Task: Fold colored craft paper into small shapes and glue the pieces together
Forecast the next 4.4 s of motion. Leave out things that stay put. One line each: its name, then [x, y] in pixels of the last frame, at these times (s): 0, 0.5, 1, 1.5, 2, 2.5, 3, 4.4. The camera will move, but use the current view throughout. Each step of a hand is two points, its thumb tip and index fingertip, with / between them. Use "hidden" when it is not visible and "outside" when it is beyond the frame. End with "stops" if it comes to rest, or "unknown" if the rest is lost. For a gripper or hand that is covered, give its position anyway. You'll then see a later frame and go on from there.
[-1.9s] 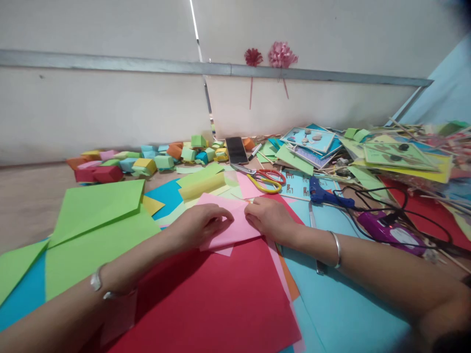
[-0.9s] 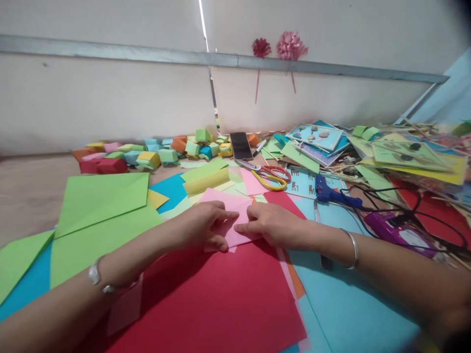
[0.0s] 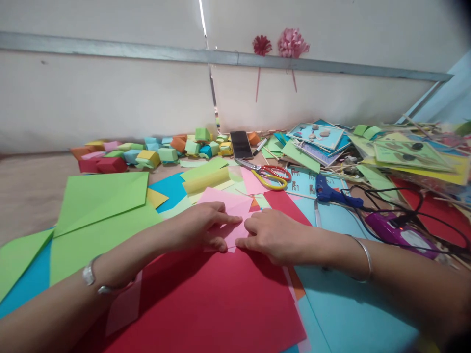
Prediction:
pink paper square: [238, 230] [244, 229] [245, 229] [246, 226] [245, 228] [236, 230] [244, 227] [230, 224]
left hand: [227, 246]/[241, 224] [229, 247]/[241, 223] [230, 245]/[240, 223] [244, 233]/[235, 224] [228, 246]/[226, 215] [196, 233]/[215, 210] [229, 225]/[225, 224] [214, 198]/[220, 200]
right hand: [248, 246]/[246, 246] [256, 258]/[239, 248] [279, 264]/[277, 274] [262, 252]/[249, 242] [266, 251]/[244, 237] [266, 252]/[243, 239] [260, 244]/[246, 236] [257, 211]/[251, 217]

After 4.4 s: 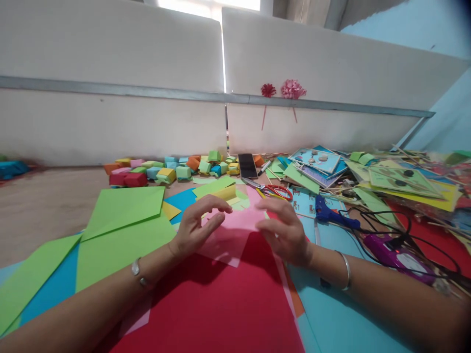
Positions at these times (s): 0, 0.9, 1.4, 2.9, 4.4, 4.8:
left hand: [225, 212]/[229, 215] [228, 257]/[234, 240] [230, 258]/[222, 254] [229, 266]/[221, 255] [231, 265]/[227, 256] [231, 266]/[238, 249]
right hand: [261, 226]/[256, 231] [248, 250]/[257, 255] [246, 248]/[256, 250] [244, 246]/[254, 250] [244, 248]/[255, 249] [248, 245]/[253, 242]

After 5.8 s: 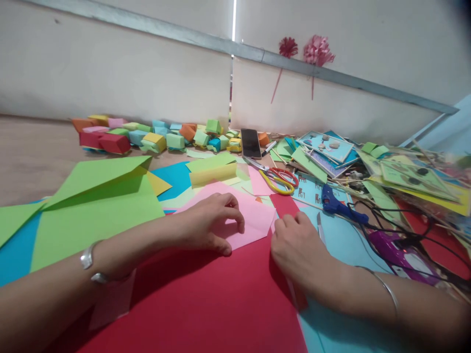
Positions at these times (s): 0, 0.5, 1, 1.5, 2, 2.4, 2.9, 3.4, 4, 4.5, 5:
pink paper square: [249, 223] [247, 223] [240, 228] stops
left hand: [229, 252]/[240, 234] [232, 227]/[236, 233] [225, 249]/[227, 231] [229, 253]/[222, 236] [224, 253]/[221, 255] [229, 251]/[223, 259] [226, 257]/[221, 263] [238, 254]/[223, 264] [234, 245]/[221, 257] [242, 246]/[223, 262] [242, 266]/[219, 264]
right hand: [279, 238]/[281, 250] [266, 219]/[263, 220] [251, 249]/[253, 252] [253, 244]/[255, 253] [248, 235]/[259, 237] [240, 234]/[258, 233] stops

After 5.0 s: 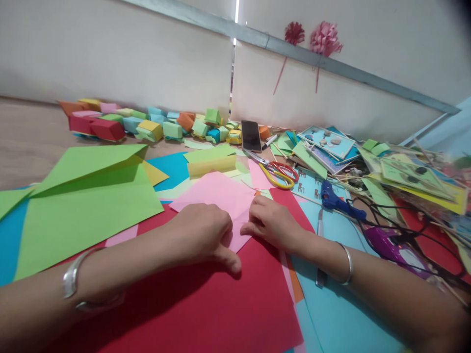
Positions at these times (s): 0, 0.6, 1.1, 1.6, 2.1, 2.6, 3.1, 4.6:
pink paper square: [238, 221] [239, 220] [239, 220] [241, 219] [240, 213] [232, 221] [230, 228] [232, 220]
left hand: [240, 258]/[217, 256] [231, 241]/[217, 253] [232, 241]/[217, 252] [233, 242]/[221, 253] [234, 237]/[231, 249] [234, 281]/[242, 256] [253, 303]/[240, 263] [246, 303]/[230, 258]
right hand: [238, 229]/[255, 227] [252, 212]/[256, 217] [246, 232]/[255, 233] [268, 203]/[268, 210] [264, 200]/[258, 204] [260, 221]/[255, 227] [254, 249]/[253, 247] [245, 227]/[258, 230]

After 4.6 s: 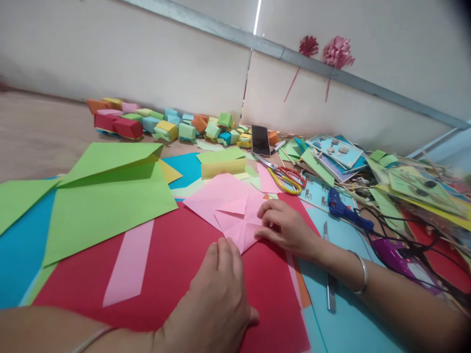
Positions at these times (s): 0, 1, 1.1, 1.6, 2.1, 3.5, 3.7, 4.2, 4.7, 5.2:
left hand: [253, 305]/[238, 260] [246, 305]/[234, 268] [245, 304]/[235, 262] [241, 302]/[239, 255] [248, 307]/[239, 252] [244, 303]/[234, 264] [242, 300]/[233, 264] [251, 301]/[239, 260] [237, 303]/[229, 275] [231, 303]/[222, 282]
right hand: [254, 229]/[267, 233] [252, 226]/[264, 234] [252, 226]/[264, 233] [249, 228]/[259, 230] [248, 228]/[257, 230] [266, 217]/[261, 223] [251, 229]/[260, 223] [268, 228]/[272, 228] [269, 227]/[272, 229] [256, 235]/[264, 225]

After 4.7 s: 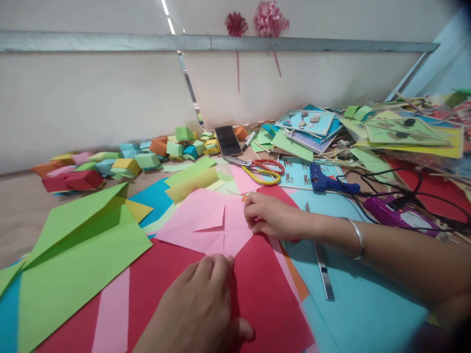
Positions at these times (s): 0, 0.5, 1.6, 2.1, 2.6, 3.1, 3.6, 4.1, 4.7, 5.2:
pink paper square: [223, 230] [223, 231] [218, 222] [218, 227] [222, 227] stops
left hand: [239, 316]/[226, 290] [233, 318]/[221, 300] [238, 282]/[226, 248] [240, 292]/[225, 257] [253, 302]/[234, 259] [253, 304]/[237, 261] [250, 302]/[237, 264] [255, 302]/[237, 273] [253, 297]/[237, 262] [250, 294]/[238, 260]
right hand: [254, 228]/[255, 230] [241, 242]/[245, 230] [246, 210]/[245, 215] [247, 229]/[247, 237] [239, 223]/[249, 225] [239, 228]/[250, 225] [238, 228]/[249, 222] [237, 228]/[247, 221] [237, 229]/[247, 221] [239, 226]/[248, 220]

